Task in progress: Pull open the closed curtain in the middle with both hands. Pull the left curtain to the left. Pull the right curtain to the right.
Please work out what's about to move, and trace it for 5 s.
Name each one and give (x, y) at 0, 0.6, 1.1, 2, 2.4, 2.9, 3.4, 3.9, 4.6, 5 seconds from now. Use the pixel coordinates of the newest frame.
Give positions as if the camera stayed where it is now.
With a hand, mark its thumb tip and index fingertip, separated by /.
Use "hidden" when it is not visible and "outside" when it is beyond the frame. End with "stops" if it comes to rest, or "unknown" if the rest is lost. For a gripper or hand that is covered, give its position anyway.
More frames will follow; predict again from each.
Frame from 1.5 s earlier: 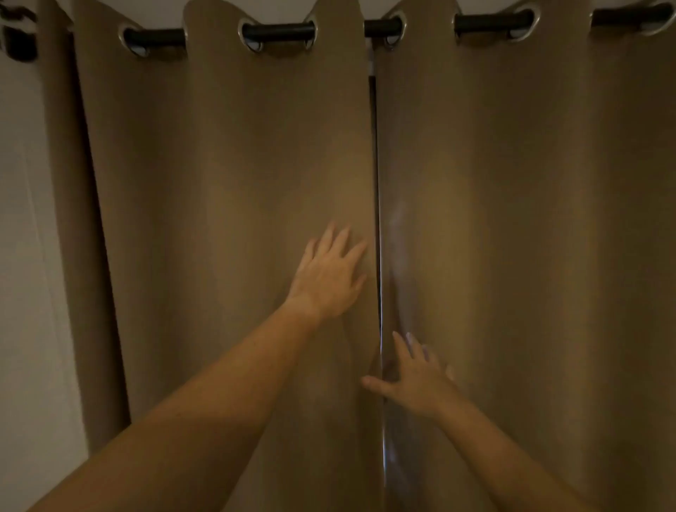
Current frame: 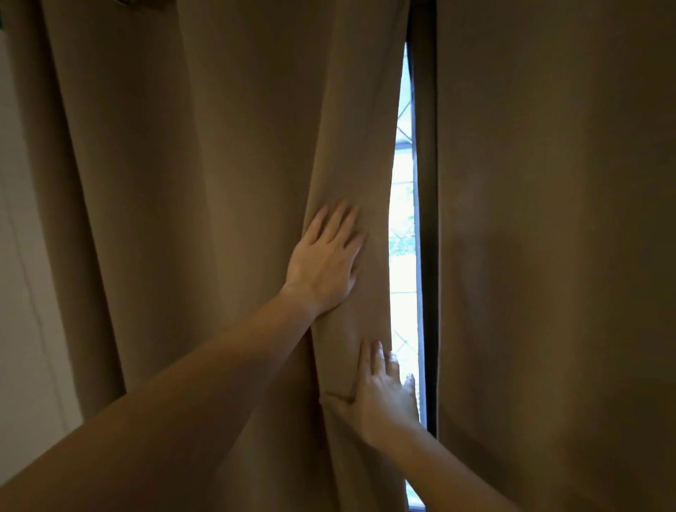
brown curtain panel: (232, 232) (181, 237) (139, 251) (105, 255) (105, 258) (131, 258) (152, 272) (156, 258) (156, 258) hidden
brown curtain panel: (558, 253) (558, 253) (558, 253) (558, 253) (558, 253) (558, 253) (558, 253) (558, 253) (666, 237) outside
left hand: (362, 262)/(364, 224) (243, 264)/(248, 226) (165, 270)/(172, 234) (70, 276)/(84, 243) (74, 280)/(83, 243) (111, 290)/(118, 249) (204, 279)/(207, 237) (342, 263)/(345, 218) (518, 237)/(513, 187) (557, 229)/(550, 180)
right hand: (322, 392)/(369, 337) (190, 400)/(252, 332) (107, 411)/(175, 338) (5, 419)/(82, 346) (18, 415)/(87, 347) (74, 429)/(135, 358) (196, 426)/(232, 357) (324, 412)/(348, 343) (450, 385)/(459, 322) (478, 355)/(493, 301)

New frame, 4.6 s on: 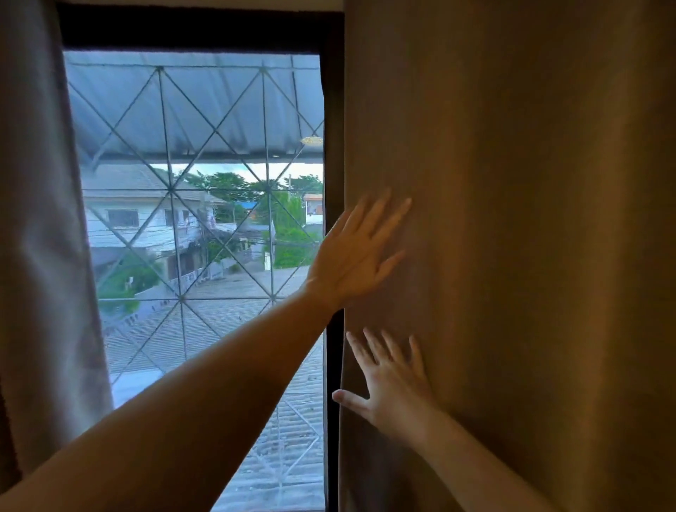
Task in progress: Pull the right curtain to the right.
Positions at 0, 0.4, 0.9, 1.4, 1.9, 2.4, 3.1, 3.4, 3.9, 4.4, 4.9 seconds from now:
brown curtain panel: (507, 253) (511, 250) (547, 246) (667, 241) outside outside outside outside outside outside outside
left hand: (402, 248)/(400, 202) (438, 242)/(435, 198) (479, 243)/(478, 201) (572, 245)/(570, 204) (653, 246)/(654, 202) outside outside outside outside outside outside
right hand: (335, 386)/(352, 325) (367, 356)/(386, 306) (410, 350)/(426, 303) (514, 351)/(522, 301) (595, 335)/(603, 291) (633, 324)/(635, 290) outside outside outside outside outside

